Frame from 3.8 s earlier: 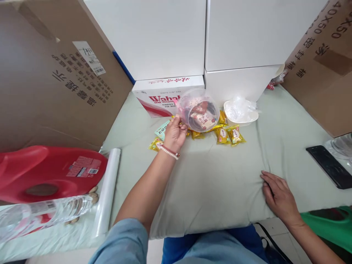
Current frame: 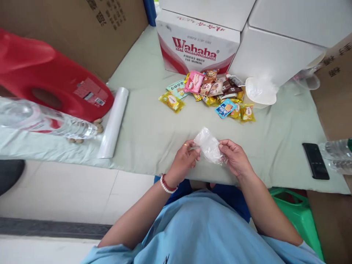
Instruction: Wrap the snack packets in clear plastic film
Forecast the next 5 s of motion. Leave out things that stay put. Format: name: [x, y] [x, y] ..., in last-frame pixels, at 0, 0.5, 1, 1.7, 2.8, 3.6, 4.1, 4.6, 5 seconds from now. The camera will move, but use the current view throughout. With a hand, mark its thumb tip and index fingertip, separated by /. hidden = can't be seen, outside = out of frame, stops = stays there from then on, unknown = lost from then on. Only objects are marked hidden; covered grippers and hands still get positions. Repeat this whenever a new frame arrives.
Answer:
clear plastic film sheet: [209, 145] [205, 150] [203, 160] [206, 152] [206, 144] [210, 147] [211, 144] [210, 146] [203, 144]
left hand: [201, 149]/[197, 146] [206, 150]/[199, 155] [213, 165]/[205, 152] [198, 148]/[195, 147] [176, 131]/[173, 130] [185, 166]/[189, 164] [182, 170]/[187, 168] [197, 137]/[196, 131] [193, 140]/[191, 128]
right hand: [219, 145]/[220, 146] [209, 163]/[210, 161] [209, 162]/[210, 163] [222, 152]/[220, 153] [239, 141]/[241, 140] [222, 123]/[223, 124] [190, 161]/[189, 150] [183, 169]/[181, 154] [215, 164]/[210, 161]

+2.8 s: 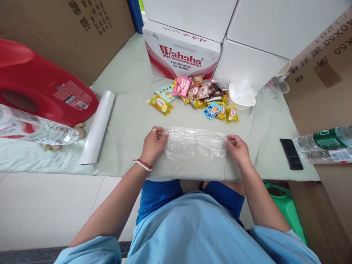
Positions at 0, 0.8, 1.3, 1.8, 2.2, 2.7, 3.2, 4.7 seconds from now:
clear plastic film sheet: [195, 144] [199, 146] [200, 143] [200, 145] [193, 144] [190, 149] stops
beige snack packet: [202, 92] [202, 92] [202, 92] [202, 92] [202, 92] [202, 94] [198, 143] [193, 139]
left hand: [166, 132]/[163, 131] [176, 166]/[179, 164] [172, 170]/[177, 167] [186, 137]/[186, 132] [183, 141]/[181, 129] [183, 141]/[181, 129] [182, 140]/[181, 129] [181, 139]/[180, 128]
right hand: [226, 139]/[228, 138] [210, 123]/[211, 124] [180, 160]/[179, 150] [173, 169]/[171, 155] [205, 162]/[200, 159] [204, 94]/[207, 94] [206, 149]/[202, 150] [190, 99]/[193, 90]

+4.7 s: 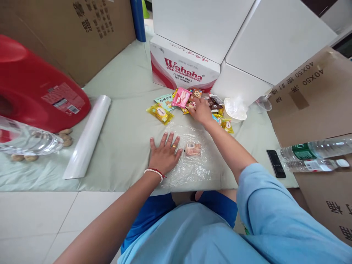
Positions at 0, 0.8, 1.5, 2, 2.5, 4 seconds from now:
clear plastic film sheet: [190, 158] [190, 158] [190, 158] [190, 158] [190, 158] [190, 145]
red snack packet: [191, 106] [195, 150] [196, 147] [192, 148] stops
left hand: [180, 149]/[179, 138] [181, 149]/[179, 138] [181, 150]/[178, 138] [181, 150]/[179, 138] [181, 150]/[179, 138] [166, 134]/[163, 135]
right hand: [190, 110]/[192, 102] [197, 150]/[203, 142] [194, 152]/[190, 142] [193, 156]/[189, 144] [193, 157]/[189, 143] [213, 143]/[213, 145]

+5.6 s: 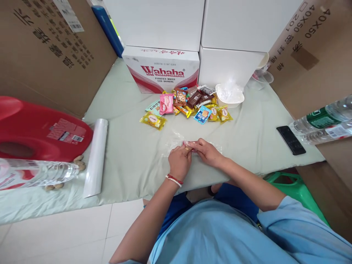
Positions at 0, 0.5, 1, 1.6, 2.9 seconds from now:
left hand: [189, 150]/[192, 150] [167, 141]/[161, 139] [169, 153]/[167, 153] [195, 153]/[199, 148] [191, 151]/[190, 147]
right hand: [195, 150]/[186, 147] [192, 154]/[184, 152] [193, 156]/[186, 153] [205, 148]/[200, 147] [192, 144]/[191, 144]

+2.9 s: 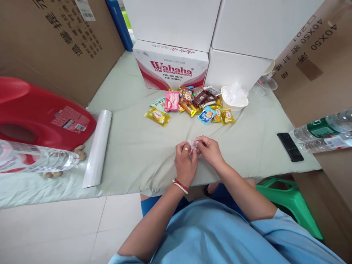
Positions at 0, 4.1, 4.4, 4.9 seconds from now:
clear plastic film sheet: [193, 147] hidden hidden [257, 88]
clear plastic film sheet: [234, 94] [243, 81] [246, 85] [200, 154]
right hand: [195, 142]/[193, 143] [257, 75]/[260, 77] [256, 79]/[261, 83] [208, 146]/[209, 146]

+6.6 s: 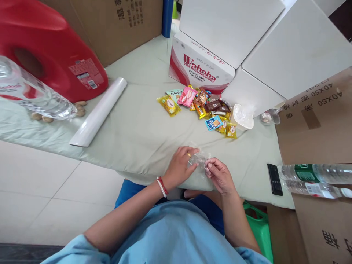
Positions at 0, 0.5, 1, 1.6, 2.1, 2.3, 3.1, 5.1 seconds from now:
clear plastic film sheet: [199, 160] [195, 155] [191, 153] [193, 156] [190, 153] [194, 153] stops
left hand: [199, 163]/[199, 154] [173, 137]/[167, 141] [175, 141]/[172, 141] [173, 163]/[176, 161] [173, 167]/[175, 158] [173, 161]/[173, 152] [168, 157]/[167, 145] [183, 150]/[183, 134]
right hand: [209, 164]/[206, 164] [223, 164]/[222, 164] [196, 164]/[195, 160] [213, 149]/[212, 151] [202, 143]/[199, 142] [187, 169]/[179, 160] [193, 164]/[188, 157] unknown

